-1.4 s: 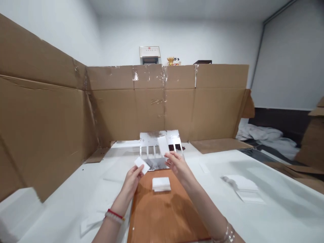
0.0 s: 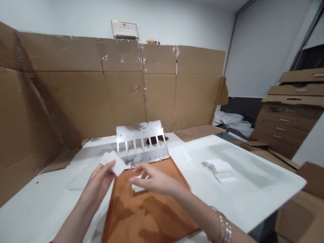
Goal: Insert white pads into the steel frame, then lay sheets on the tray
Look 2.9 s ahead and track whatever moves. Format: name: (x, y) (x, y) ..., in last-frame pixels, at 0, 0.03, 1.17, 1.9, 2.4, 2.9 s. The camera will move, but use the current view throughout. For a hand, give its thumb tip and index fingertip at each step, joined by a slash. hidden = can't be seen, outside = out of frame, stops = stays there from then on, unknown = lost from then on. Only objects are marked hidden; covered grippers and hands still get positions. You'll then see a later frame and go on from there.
white rectangular pad: (117, 164) (115, 164) hidden hidden (168, 184) (168, 184)
white rectangular pad: (107, 160) (105, 159) hidden hidden (171, 184) (171, 184)
small white toothpick packet: hidden hidden hidden (167, 129) (165, 153) (163, 162)

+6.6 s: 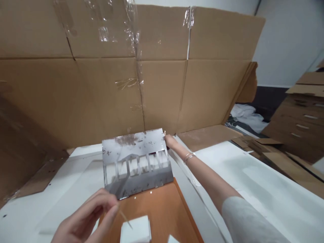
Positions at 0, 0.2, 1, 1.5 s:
white rectangular pad: (173, 240) (173, 240) outside outside
right hand: (159, 140)/(160, 139) (166, 137)/(167, 137) outside outside

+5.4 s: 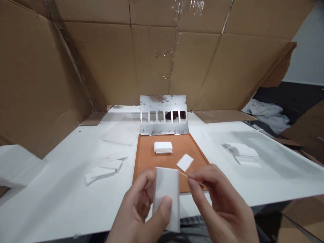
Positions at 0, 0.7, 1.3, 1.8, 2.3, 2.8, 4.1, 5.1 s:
white rectangular pad: (167, 198) (164, 195) (164, 195) (164, 195) (164, 195) (164, 195) (115, 166) (177, 185)
wooden toothpick: (188, 177) (187, 179) (188, 175) (187, 175) (187, 176) (183, 177) (169, 207) hidden
left hand: (180, 189)/(169, 182) (177, 189)/(167, 186) (175, 189)/(166, 188) (174, 190)/(167, 187) (176, 191)/(168, 187) (176, 189)/(168, 183) (119, 165)/(115, 158) (180, 185)/(175, 188)
right hand: (191, 179)/(191, 186) (189, 181)/(187, 187) (192, 179)/(192, 185) (191, 178)/(190, 183) (191, 178)/(190, 184) (187, 178)/(185, 181) (176, 205)/(172, 212) (180, 191)/(179, 192)

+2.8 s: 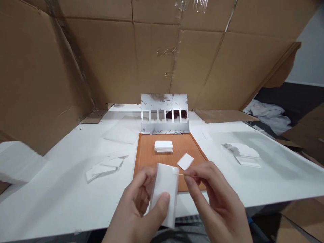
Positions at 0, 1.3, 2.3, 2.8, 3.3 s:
white rectangular pad: (165, 193) (116, 163) (178, 184) (186, 187) (194, 190)
wooden toothpick: (184, 175) (169, 205) hidden hidden hidden
left hand: (177, 188)/(169, 182) (120, 163)/(116, 156) (181, 184)/(175, 187) (174, 202)/(171, 187) (172, 180)/(168, 174)
right hand: (188, 177)/(186, 180) (176, 204)/(172, 211) (180, 189)/(180, 190) unknown

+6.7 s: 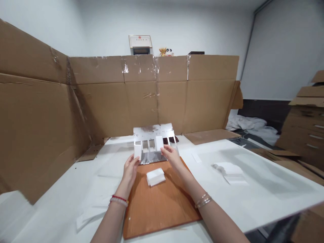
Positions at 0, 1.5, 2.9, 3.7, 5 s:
white rectangular pad: (159, 143) (151, 114) (150, 115) (149, 120) (101, 202)
right hand: (160, 148)/(161, 148) (150, 120)/(153, 118) (150, 117)/(151, 119) (151, 119)/(150, 121) unknown

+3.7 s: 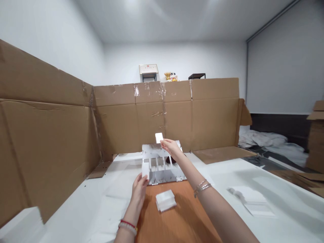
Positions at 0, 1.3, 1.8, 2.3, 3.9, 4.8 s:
white rectangular pad: (159, 138) (111, 224) (111, 224) (111, 224) hidden hidden
white rectangular pad: (145, 169) hidden (147, 170) (154, 161) (112, 225) hidden
white rectangular pad: hidden hidden hidden hidden (169, 194) (163, 180)

